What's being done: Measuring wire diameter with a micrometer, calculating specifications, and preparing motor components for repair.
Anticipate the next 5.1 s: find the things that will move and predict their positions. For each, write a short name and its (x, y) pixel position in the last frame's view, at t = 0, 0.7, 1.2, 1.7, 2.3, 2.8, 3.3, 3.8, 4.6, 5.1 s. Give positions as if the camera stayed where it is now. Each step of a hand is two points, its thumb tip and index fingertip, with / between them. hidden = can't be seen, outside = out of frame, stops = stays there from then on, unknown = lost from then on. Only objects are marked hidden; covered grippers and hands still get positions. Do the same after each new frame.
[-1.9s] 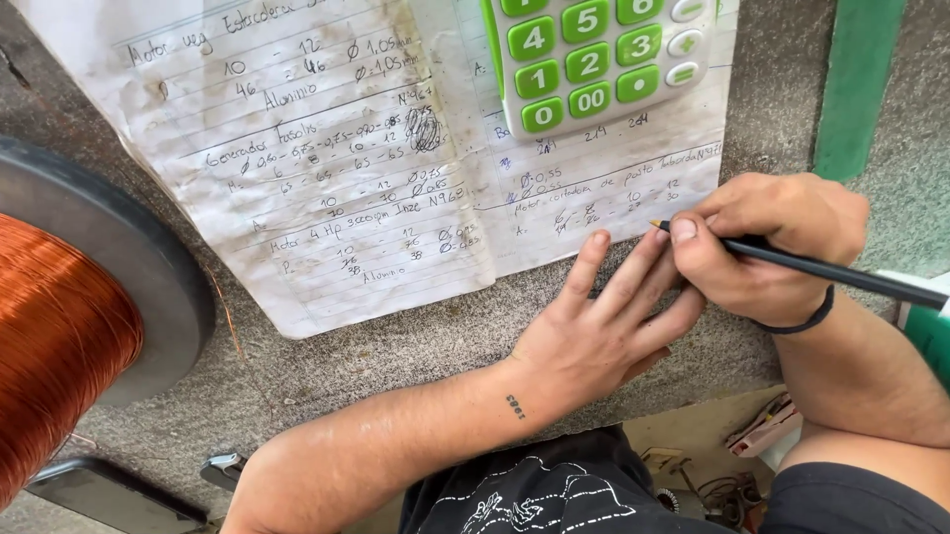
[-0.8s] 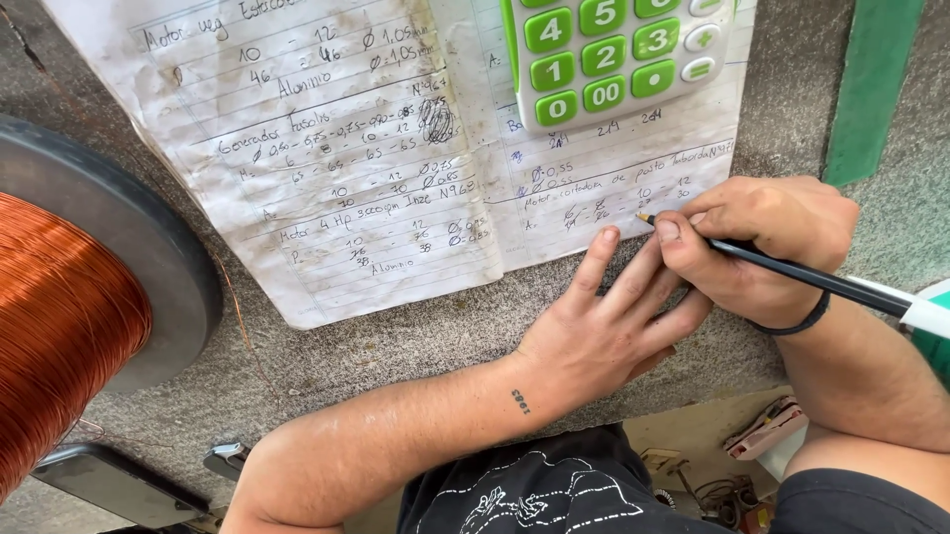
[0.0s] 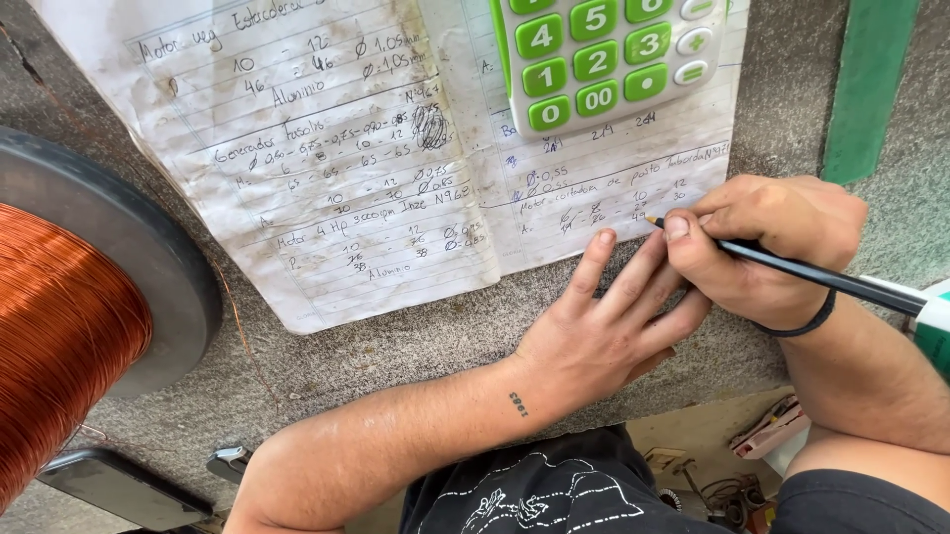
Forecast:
black pen with white cap: (816, 274) (827, 272) (862, 235) (849, 246) (852, 245) (804, 171) (757, 97) (757, 201) (793, 202) (767, 223)
right hand: (663, 216)/(701, 235) (681, 203)/(718, 231) (710, 185)/(751, 205) (695, 213)/(727, 199) (696, 205)/(728, 193) (722, 163)/(747, 81) (660, 105)/outside (707, 133)/(654, 112) (758, 99)/(710, 102) (700, 142)/(669, 132)

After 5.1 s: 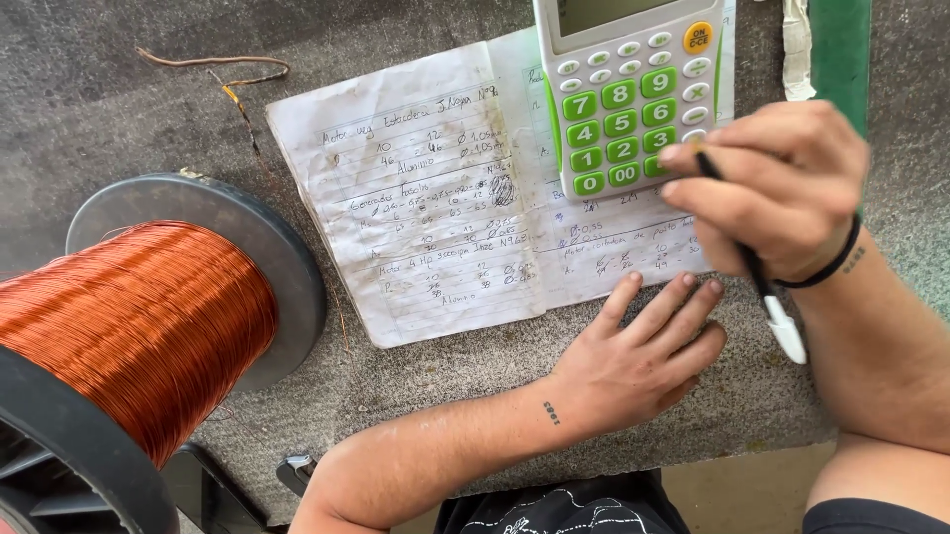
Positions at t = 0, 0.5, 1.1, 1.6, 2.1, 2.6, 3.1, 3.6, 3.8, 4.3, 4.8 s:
black pen with white cap: (748, 255) (702, 247) (699, 243) (729, 249) (749, 247) (862, 261) (848, 294) (850, 292) (842, 301) (810, 306) (837, 293)
right hand: (692, 195)/(671, 189) (656, 227)/(631, 190) (647, 221)/(629, 184) (688, 210)/(669, 194) (698, 240)/(695, 187) (719, 250)/(764, 242) (714, 247)/(751, 268) (718, 243)/(753, 266) (707, 255)/(737, 281) (675, 260)/(703, 278) (705, 253)/(738, 278)

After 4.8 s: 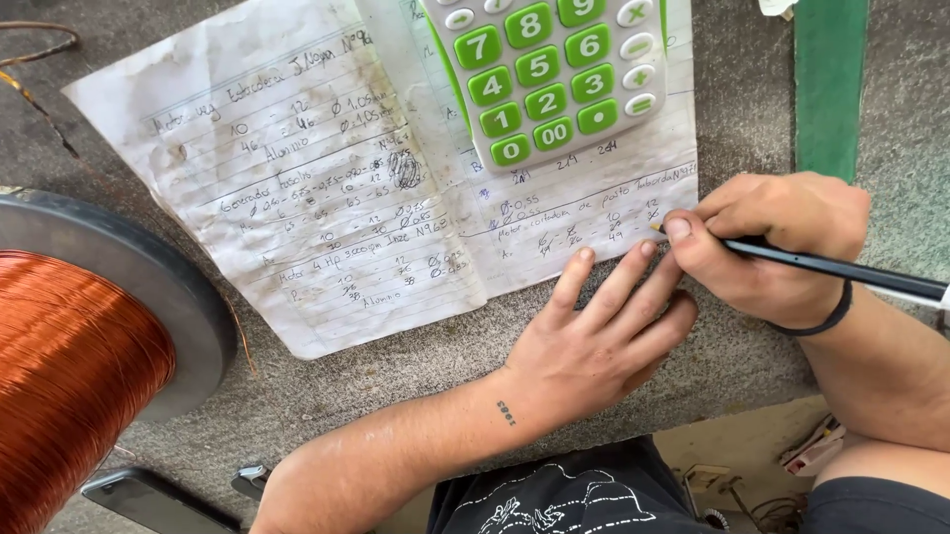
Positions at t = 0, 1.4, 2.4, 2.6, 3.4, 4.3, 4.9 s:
black pen with white cap: (819, 266) (818, 270) outside outside hidden hidden hidden
large black spool of copper wire: (67, 368) (67, 368) (67, 368) (67, 368) outside outside outside
left hand: (665, 327)/(681, 300) (664, 329)/(680, 300) (600, 382)/(603, 371) (531, 439)/(533, 431) outside (601, 526)/(590, 500) outside
right hand: (668, 215)/(706, 242) (678, 202)/(715, 240) (801, 61)/(824, 95) (810, 68)/(818, 83) (625, 432)/(623, 434) (738, 488)/(729, 481) outside

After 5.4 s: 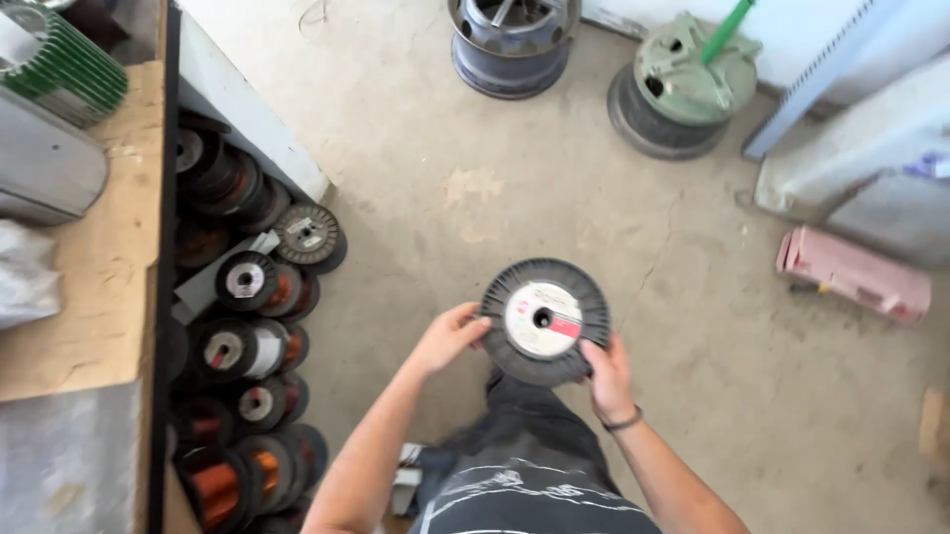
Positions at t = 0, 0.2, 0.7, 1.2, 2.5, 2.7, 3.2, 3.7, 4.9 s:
large black spool of copper wire: (545, 320) (524, 221) (464, 77) (433, 93) (429, 73) stops
left hand: (486, 322)/(488, 312) (407, 290)/(408, 291) (328, 183)/(330, 192) (397, 113)/(399, 125) outside outside outside outside outside
right hand: (585, 340)/(587, 323) (543, 210)/(548, 201) (466, 43)/(469, 48) (429, 83)/(430, 80) outside outside outside outside outside

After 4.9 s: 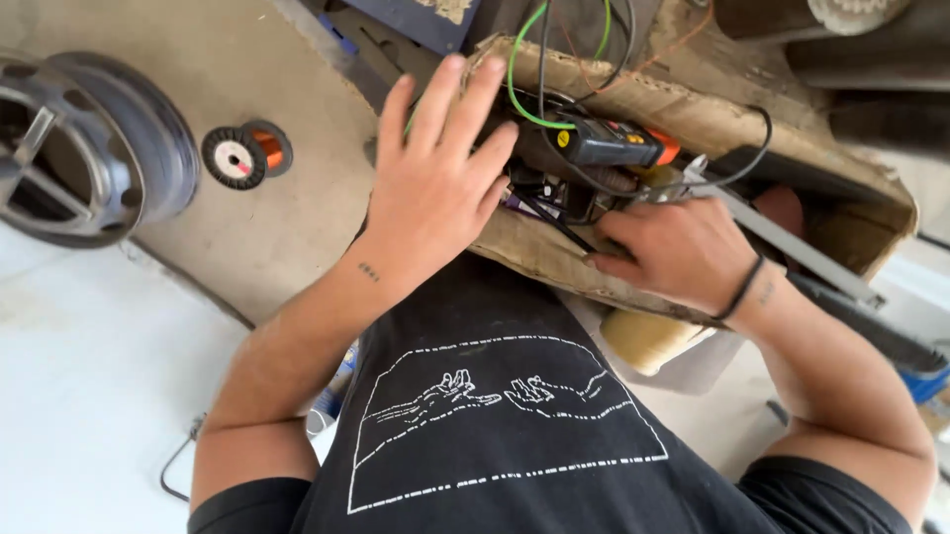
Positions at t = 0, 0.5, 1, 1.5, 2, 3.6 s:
long dark brown hand tool: hidden (577, 176) (600, 221) (675, 273) (658, 273) (658, 273)
left hand: (494, 172)/(497, 134) (500, 144)/(491, 158) (459, 175)/(458, 166) (500, 170)/(497, 180) (502, 164)/(497, 178) (505, 171)/(510, 168)
right hand: (598, 251)/(625, 234) (600, 209)/(633, 181) (659, 284)/(701, 269) (749, 310)/(762, 284) (685, 250)/(700, 227) (668, 240)/(686, 219)

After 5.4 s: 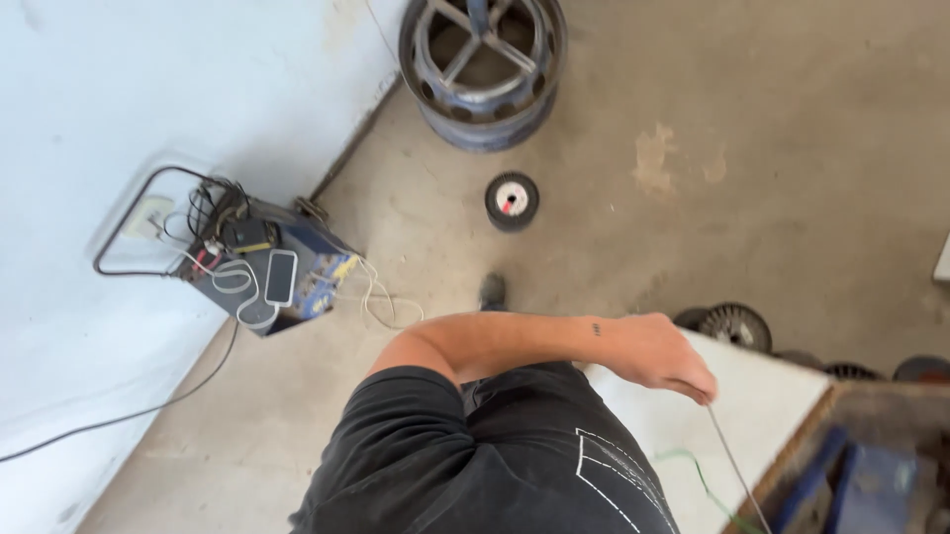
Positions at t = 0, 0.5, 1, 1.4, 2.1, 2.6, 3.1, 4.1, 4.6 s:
thin stiff wire with yellow tip: (736, 464) (648, 248) (590, 106) (517, 53) (412, 33) (407, 35) (414, 36) (399, 27) outside
left hand: (704, 406)/(699, 398) (457, 125)/(474, 103) (427, 89)/(434, 82) outside outside outside outside outside outside

